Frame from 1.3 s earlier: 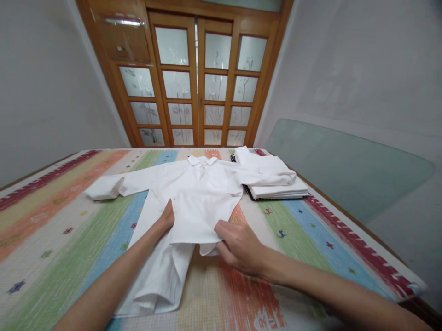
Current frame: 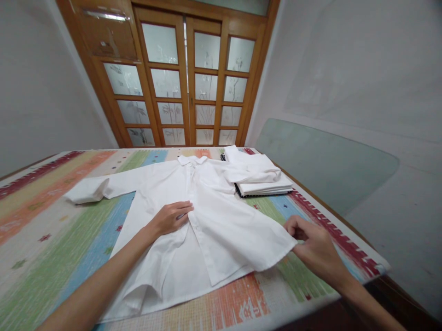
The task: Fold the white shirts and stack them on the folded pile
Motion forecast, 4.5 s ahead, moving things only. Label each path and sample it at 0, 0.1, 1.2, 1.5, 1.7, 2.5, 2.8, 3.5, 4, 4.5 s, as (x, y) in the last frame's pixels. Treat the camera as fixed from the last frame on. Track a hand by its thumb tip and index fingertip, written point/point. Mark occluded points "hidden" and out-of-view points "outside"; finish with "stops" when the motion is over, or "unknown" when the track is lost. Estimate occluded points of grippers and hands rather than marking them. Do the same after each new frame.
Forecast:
left hand: (189, 215)/(196, 212) (188, 215)/(196, 212) (196, 173)/(195, 168) (198, 171)/(199, 163) (201, 167)/(199, 163) (200, 171)/(189, 159) (201, 198)/(187, 179) (183, 237)/(175, 238) (191, 231)/(181, 241) (177, 213)/(176, 220)
right hand: (290, 239)/(292, 242) (301, 248)/(288, 245) (287, 269)/(264, 257) (284, 265)/(266, 257) unknown

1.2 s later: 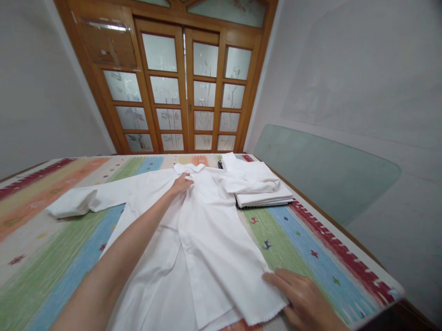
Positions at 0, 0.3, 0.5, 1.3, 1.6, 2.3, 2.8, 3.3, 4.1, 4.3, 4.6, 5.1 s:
left hand: (192, 182)/(191, 176) (194, 179)/(195, 171) (197, 175)/(196, 171) (195, 180)/(184, 167) (195, 211)/(182, 189) (173, 258)/(164, 258) (182, 251)/(171, 262) (168, 230)/(167, 236) (126, 224)/(123, 226) (124, 224)/(123, 227) (116, 225)/(115, 230) (150, 257)/(144, 263)

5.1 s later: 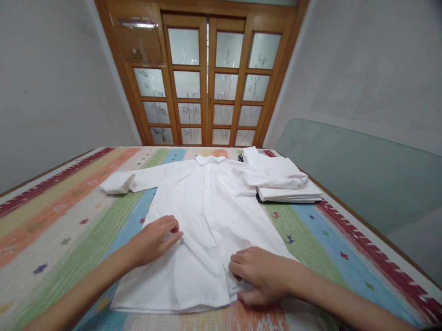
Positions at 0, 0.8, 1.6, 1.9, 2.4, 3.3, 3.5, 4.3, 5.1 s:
left hand: (181, 232)/(175, 237) (212, 223)/(206, 232) (204, 226)/(202, 232) (206, 225)/(202, 232) (206, 226)/(203, 232) (201, 216)/(202, 205) (201, 216)/(202, 205) (204, 172)/(204, 170) (205, 166)/(207, 168)
right hand: (243, 299)/(238, 282) (232, 285)/(236, 282) (252, 195)/(250, 194) (258, 184)/(256, 184) (271, 166)/(268, 166) (212, 170)/(212, 170) (206, 169)/(209, 168) (215, 167)/(211, 172) (207, 165)/(212, 167)

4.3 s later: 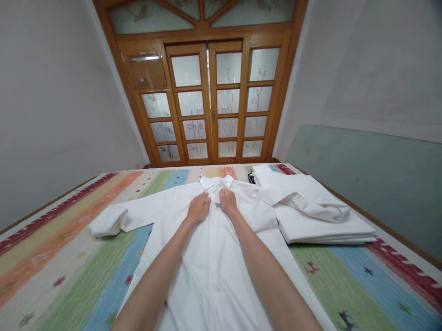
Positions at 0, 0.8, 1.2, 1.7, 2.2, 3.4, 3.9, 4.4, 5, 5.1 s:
left hand: (209, 199)/(209, 195) (210, 191)/(213, 192) (211, 189)/(213, 190) (212, 188)/(215, 187) (213, 188)/(212, 190) (213, 185)/(215, 184) stops
right hand: (222, 192)/(217, 198) (212, 189)/(218, 190) (215, 189)/(218, 187) (222, 190)/(218, 184) (221, 189)/(217, 184) (218, 188)/(213, 185) stops

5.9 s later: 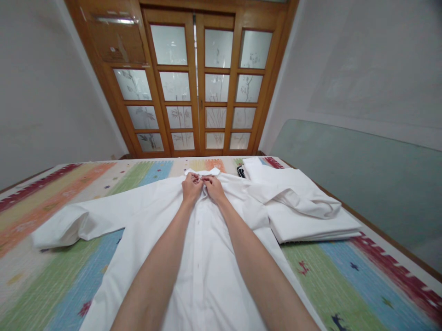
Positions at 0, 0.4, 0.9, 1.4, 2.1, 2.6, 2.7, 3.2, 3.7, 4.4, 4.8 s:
left hand: (201, 181)/(199, 177) (201, 183)/(202, 179) (202, 182)/(204, 178) (201, 179)/(203, 180) (201, 177)/(202, 179) (200, 180)/(197, 176) (200, 181)/(197, 177) (200, 181)/(196, 176) (197, 184)/(200, 185) (191, 183)/(194, 184) (195, 185)/(195, 186)
right hand: (205, 181)/(200, 180) (204, 182)/(201, 182) (203, 181)/(202, 182) (202, 182)/(201, 183) (202, 181)/(202, 183) (203, 180)/(203, 180) (205, 180)/(203, 181) (206, 181)/(205, 181) (204, 187)/(200, 188) (207, 186)/(208, 186) (209, 185)/(213, 179)

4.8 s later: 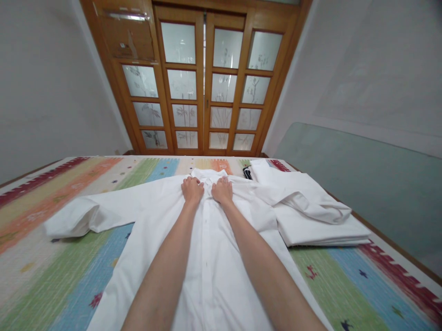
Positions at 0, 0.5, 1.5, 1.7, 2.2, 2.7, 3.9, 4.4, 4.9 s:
white long-sleeved button-up shirt: (207, 238) (206, 242) (207, 266) (208, 274) (209, 280) (203, 260) (203, 246) (203, 252) (206, 247)
left hand: (201, 183)/(200, 184) (200, 190)/(203, 186) (202, 218)/(207, 204) (202, 216)/(206, 204) (202, 215)/(205, 203) (201, 216)/(204, 203) (203, 213)/(204, 200) (200, 207)/(204, 201) (200, 200)/(203, 200)
right hand: (214, 184)/(218, 179) (211, 189)/(216, 180) (201, 258)/(211, 238) (193, 294)/(207, 268) (198, 321)/(208, 300) (206, 226)/(204, 220) (204, 194)/(204, 187) (204, 201)/(209, 201) (211, 198)/(209, 201)

